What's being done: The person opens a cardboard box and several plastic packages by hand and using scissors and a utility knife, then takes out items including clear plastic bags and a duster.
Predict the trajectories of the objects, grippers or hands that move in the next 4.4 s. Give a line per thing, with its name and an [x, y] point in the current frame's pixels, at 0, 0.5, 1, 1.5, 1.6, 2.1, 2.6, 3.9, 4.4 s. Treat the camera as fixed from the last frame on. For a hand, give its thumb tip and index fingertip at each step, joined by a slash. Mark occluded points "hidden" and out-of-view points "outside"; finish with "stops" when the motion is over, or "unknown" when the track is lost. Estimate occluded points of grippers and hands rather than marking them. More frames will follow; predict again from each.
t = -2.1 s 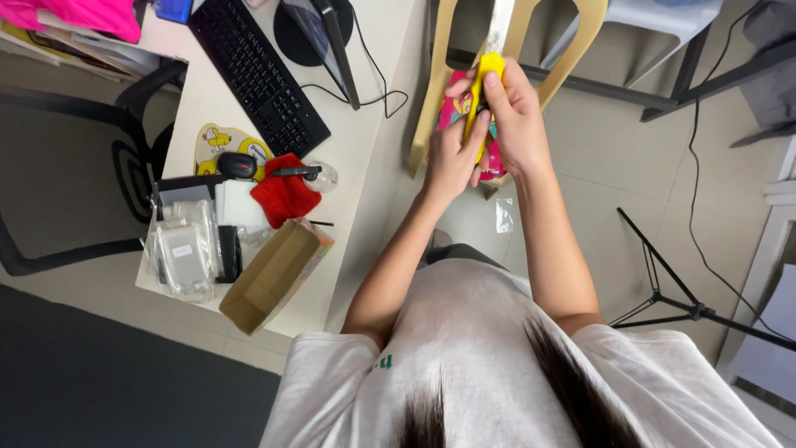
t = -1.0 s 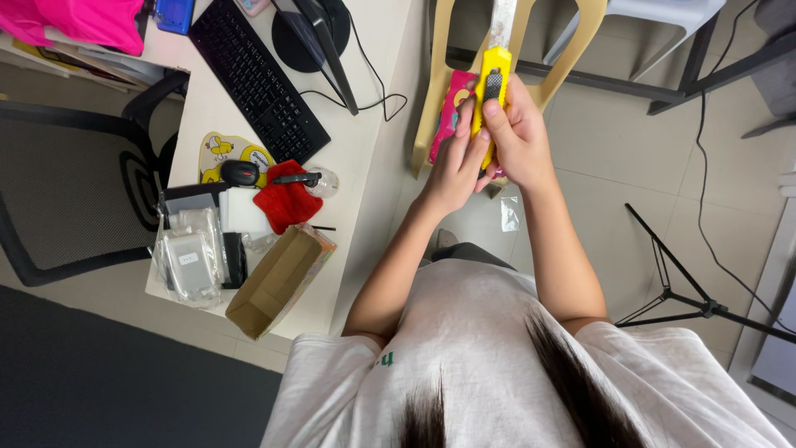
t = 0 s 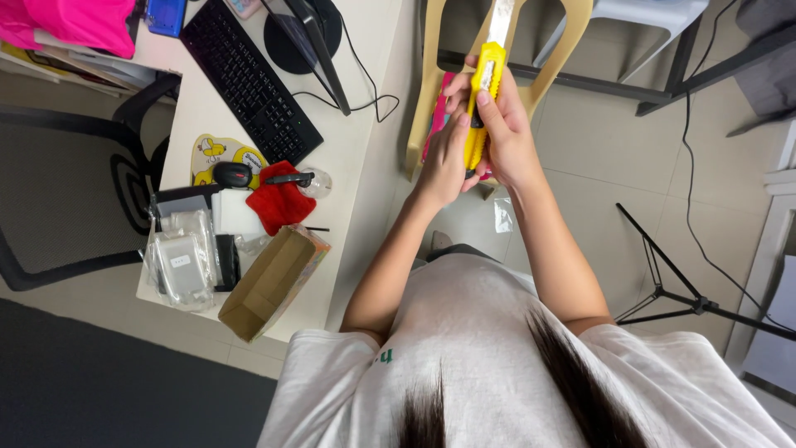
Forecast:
yellow utility knife: [483, 103] [483, 95] [474, 93] [454, 52] [449, 46] outside outside outside outside
left hand: [465, 114]/[479, 94] [469, 109]/[481, 98] [449, 94]/[470, 89] [437, 50]/[452, 43] [433, 42]/[450, 36] outside outside outside [380, 47]/[353, 19]
right hand: [477, 90]/[467, 59] [487, 91]/[463, 101] [462, 118]/[470, 72] [441, 75]/[448, 35] [437, 67]/[441, 30] outside outside outside [370, 31]/[353, 9]

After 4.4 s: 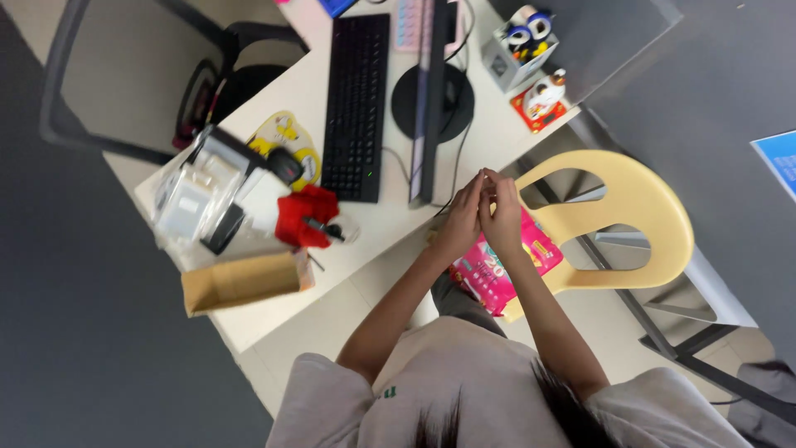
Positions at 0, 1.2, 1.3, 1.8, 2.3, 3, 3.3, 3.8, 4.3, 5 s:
left hand: [482, 207]/[480, 171] [209, 381]/[197, 361] [193, 375]/[184, 354] [135, 307]/[126, 281] [49, 244]/[38, 217] outside outside outside outside outside
right hand: [484, 194]/[486, 171] [211, 360]/[191, 344] [214, 336]/[198, 316] [157, 303]/[145, 284] [50, 250]/[29, 228] outside outside outside outside [61, 26]/[90, 28]

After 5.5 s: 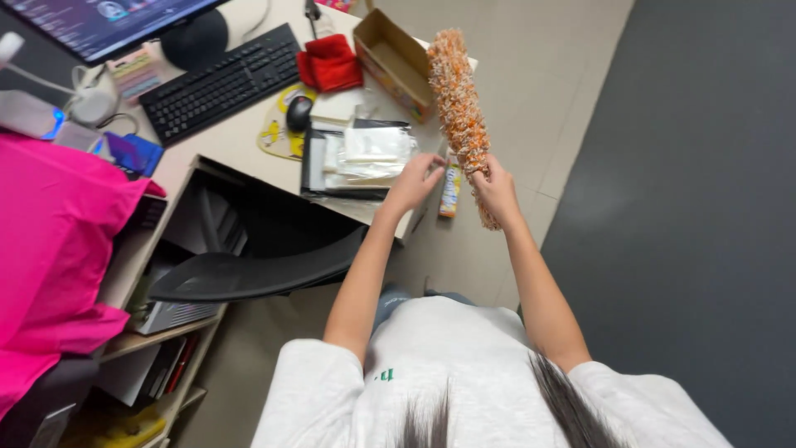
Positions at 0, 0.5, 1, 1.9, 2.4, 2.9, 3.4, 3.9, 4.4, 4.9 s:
open cardboard box with colorful sides: [396, 65] [396, 65] [437, 45] [447, 35] outside [421, 28] [420, 76] stops
orange and white fluffy duster: [463, 122] [481, 106] [467, 97] outside outside [558, 27] [496, 17] [334, 79] [263, 146] [230, 114]
left hand: [441, 170]/[441, 164] [434, 120]/[431, 96] [419, 110]/[424, 104] [425, 58]/[411, 50] [460, 43]/[443, 5] [425, 70]/[403, 61] [417, 116]/[401, 114] [389, 132]/[375, 137] [293, 145]/[281, 149] [289, 114]/[287, 114]
right hand: [477, 172]/[475, 160] [490, 166]/[496, 160] [492, 132]/[490, 127] [557, 55]/[545, 49] [570, 29]/[566, 10] [562, 69]/[563, 69] [517, 81]/[513, 66] [404, 148]/[382, 104] [334, 119]/[322, 97] [361, 140]/[354, 126]

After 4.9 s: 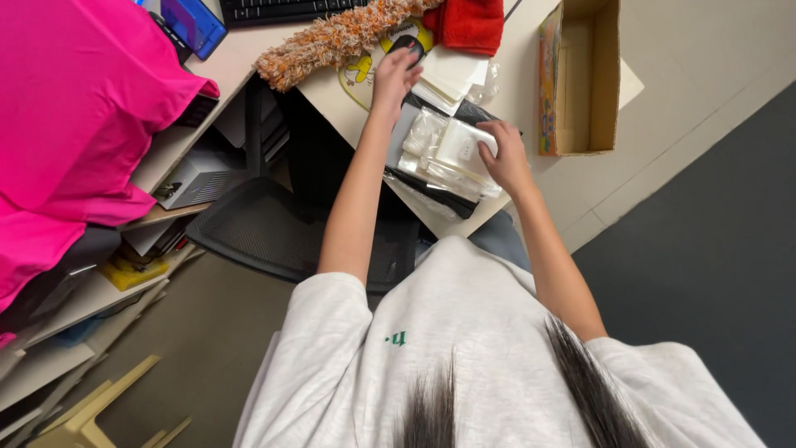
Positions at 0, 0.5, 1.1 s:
left hand: [406, 54]/[402, 47] [446, 147]/[442, 131] [444, 136]/[439, 126]
right hand: [479, 143]/[481, 124] [466, 158]/[483, 123] [474, 126]/[482, 118]

